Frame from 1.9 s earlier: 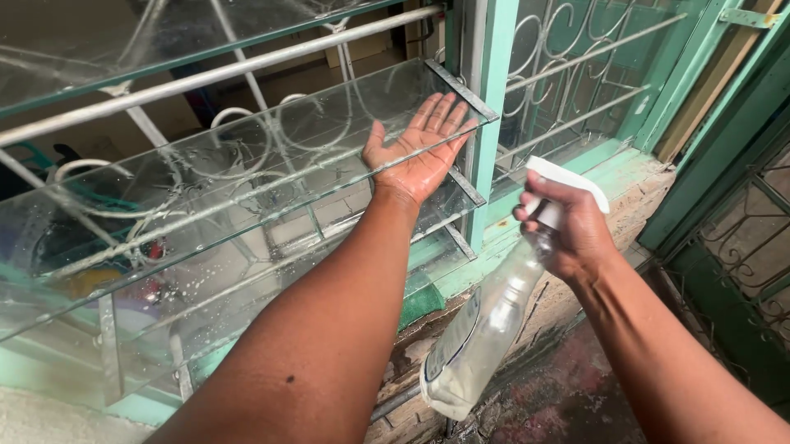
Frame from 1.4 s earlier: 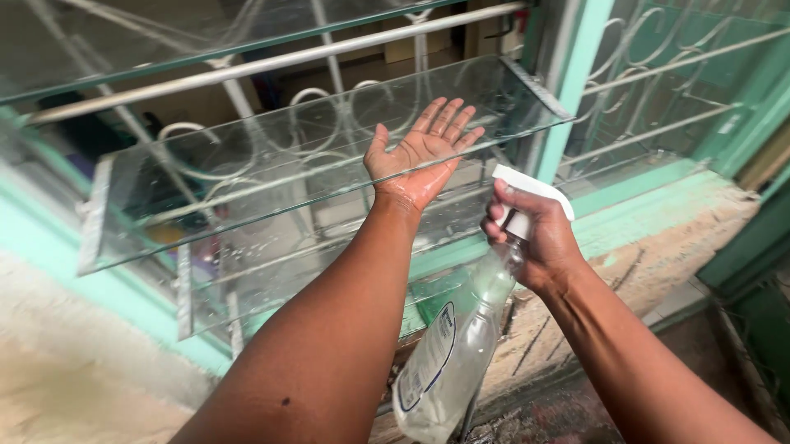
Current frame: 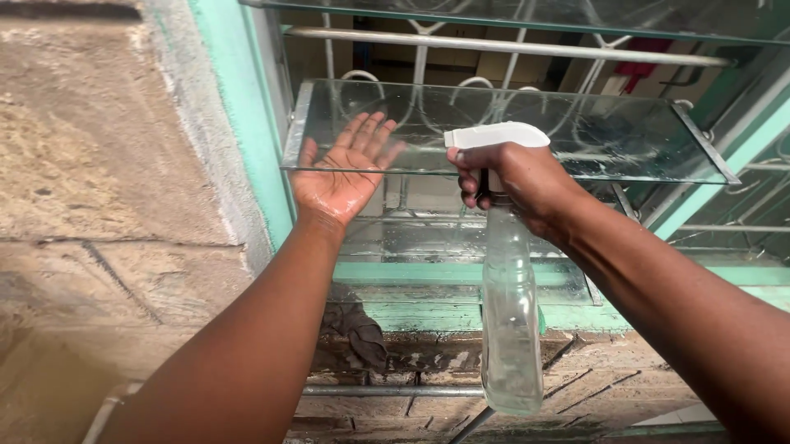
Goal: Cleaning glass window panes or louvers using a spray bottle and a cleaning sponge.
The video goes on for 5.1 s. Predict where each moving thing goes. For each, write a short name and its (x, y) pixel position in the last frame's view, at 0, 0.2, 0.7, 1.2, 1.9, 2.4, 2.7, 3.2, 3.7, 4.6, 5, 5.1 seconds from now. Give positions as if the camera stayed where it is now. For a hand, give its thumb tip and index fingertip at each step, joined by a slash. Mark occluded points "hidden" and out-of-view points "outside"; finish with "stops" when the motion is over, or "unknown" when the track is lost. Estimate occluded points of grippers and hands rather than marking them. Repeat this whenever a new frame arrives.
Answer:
clear spray bottle with white trigger: (509, 271) (488, 272) (535, 349) (501, 329) (575, 364) (586, 365) (604, 368) (631, 389) (666, 401) (658, 366) (623, 356) (600, 361)
left hand: (313, 137)/(367, 113) (310, 135)/(359, 110) (329, 193)/(342, 187) (357, 207)/(345, 178) (445, 221)/(425, 181) (467, 226)/(443, 185) (485, 235)/(461, 192) (529, 260)/(507, 208) (571, 290)/(555, 233) (530, 273)/(518, 217) (468, 251)/(454, 204) (449, 251)/(433, 206)
right hand: (452, 157)/(460, 170) (437, 152)/(435, 159) (499, 246)/(490, 248) (470, 221)/(474, 234) (551, 261)/(553, 269) (564, 259)/(567, 269) (588, 260)/(585, 266) (614, 281)/(617, 285) (673, 290)/(672, 292) (666, 258)/(668, 262) (615, 254)/(621, 262) (587, 260)/(586, 261)

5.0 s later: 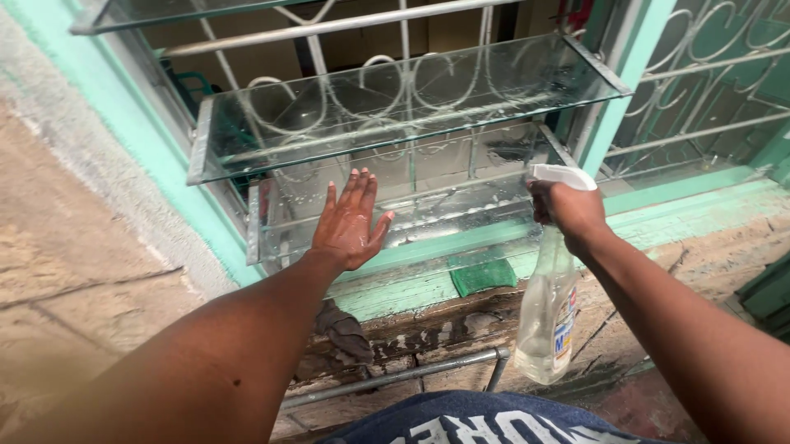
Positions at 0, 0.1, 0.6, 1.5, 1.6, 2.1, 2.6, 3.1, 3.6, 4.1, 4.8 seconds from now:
clear spray bottle with white trigger: (552, 277) (529, 287) (463, 303) (355, 317) (343, 318) (339, 331) (351, 342) (354, 326) (374, 301) (332, 292) (386, 269)
left hand: (390, 215)/(370, 175) (373, 220)/(352, 181) (315, 235)/(292, 196) (260, 284)/(246, 247) (253, 284)/(239, 247) (248, 292)/(237, 253) (244, 305)/(232, 263) (254, 298)/(244, 256) (284, 224)/(264, 185) (258, 198)/(242, 148) (354, 144)/(338, 136)
right hand: (526, 184)/(533, 190) (500, 196)/(498, 197) (424, 208)/(427, 216) (286, 232)/(295, 232) (283, 232)/(289, 233) (263, 249)/(272, 253) (272, 275)/(286, 281) (295, 246)/(302, 249) (323, 210)/(329, 217) (318, 185)/(311, 185) (374, 159)/(368, 158)

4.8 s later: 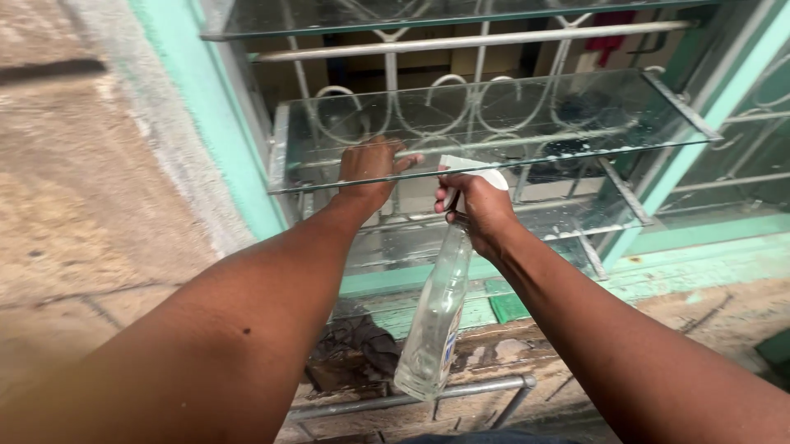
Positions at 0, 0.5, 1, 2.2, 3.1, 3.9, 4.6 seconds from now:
clear spray bottle with white trigger: (446, 284) (502, 273) (570, 263) (589, 268) (425, 299) (483, 284) (608, 271)
left hand: (421, 161)/(403, 152) (507, 152)/(477, 159) (583, 147)/(552, 149) (602, 135)/(595, 136) (384, 164)/(365, 172) (487, 153)/(455, 165) (628, 145)/(593, 153)
right hand: (445, 178)/(438, 176) (513, 164)/(511, 165) (619, 170)/(609, 159) (629, 163)/(621, 160) (436, 181)/(431, 177) (510, 175)/(501, 169) (682, 171)/(675, 160)

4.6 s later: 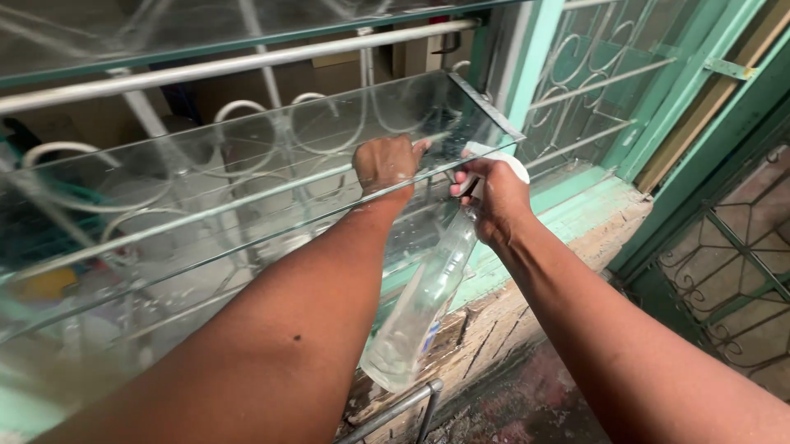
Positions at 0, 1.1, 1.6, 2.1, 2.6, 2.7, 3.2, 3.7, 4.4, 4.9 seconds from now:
clear spray bottle with white trigger: (438, 274) (327, 317) (317, 361) (143, 375) (86, 385) (97, 374) (193, 336) (315, 270) (430, 221) (470, 202)
left hand: (428, 145)/(404, 157) (300, 177)/(281, 188) (215, 336)/(196, 295) outside outside/(6, 115) outside/(5, 108) (133, 97)/(124, 112) (264, 101)/(251, 80) (404, 63)/(396, 61) (459, 47)/(446, 50)
right hand: (471, 165)/(464, 155) (317, 190)/(311, 193) (297, 256)/(291, 245) (4, 206)/(5, 203) outside outside (135, 146)/(132, 144) (316, 102)/(314, 101) (472, 75)/(471, 75) (519, 51)/(514, 52)

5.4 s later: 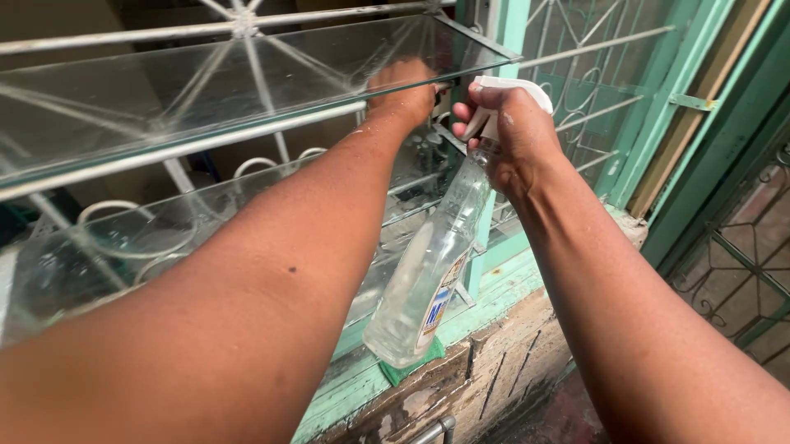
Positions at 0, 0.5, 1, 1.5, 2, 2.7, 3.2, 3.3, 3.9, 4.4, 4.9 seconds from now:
clear spray bottle with white trigger: (447, 232) (337, 288) (249, 335) (161, 387) (128, 430) (221, 372) (302, 317) (335, 310) (446, 235) (480, 234) (480, 265)
left hand: (435, 90)/(426, 89) (328, 113)/(319, 111) (205, 152)/(197, 148) (90, 184)/(86, 172) (55, 187)/(34, 182) (93, 147)/(61, 188) (237, 113)/(225, 144) (275, 110)/(256, 142) (408, 93)/(376, 114) (447, 92)/(435, 95) (442, 97)/(438, 89)
right hand: (476, 89)/(472, 88) (344, 131)/(344, 134) (230, 162)/(233, 158) (94, 188)/(103, 190) (24, 218)/(36, 215) (168, 170)/(178, 170) (284, 142)/(278, 139) (317, 133)/(315, 132) (465, 96)/(462, 100) (505, 100)/(504, 102) (501, 122)/(493, 126)

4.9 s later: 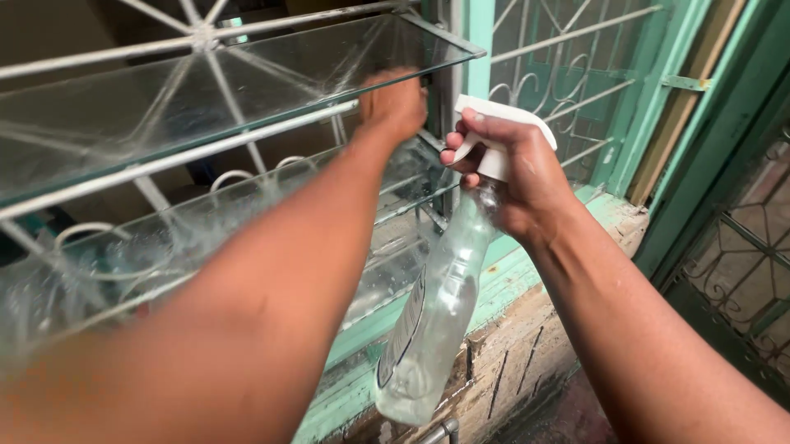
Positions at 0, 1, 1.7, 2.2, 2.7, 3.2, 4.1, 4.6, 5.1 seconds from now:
clear spray bottle with white trigger: (454, 265) (397, 301) (420, 285) (449, 252) (428, 253) (282, 377) outside outside (274, 383)
left hand: (421, 91)/(418, 83) (292, 47)/(347, 24) (321, 47)/(375, 22) (355, 41)/(407, 7) (304, 46)/(360, 10) (73, 153)/(145, 133) outside outside (24, 277)/(9, 234)
right hand: (470, 115)/(464, 120) (433, 136)/(432, 149) (481, 122)/(472, 129) (513, 104)/(511, 116) (474, 98)/(469, 103) (237, 206)/(233, 206) (138, 350)/(160, 355) (88, 377)/(110, 369) (189, 258)/(179, 260)

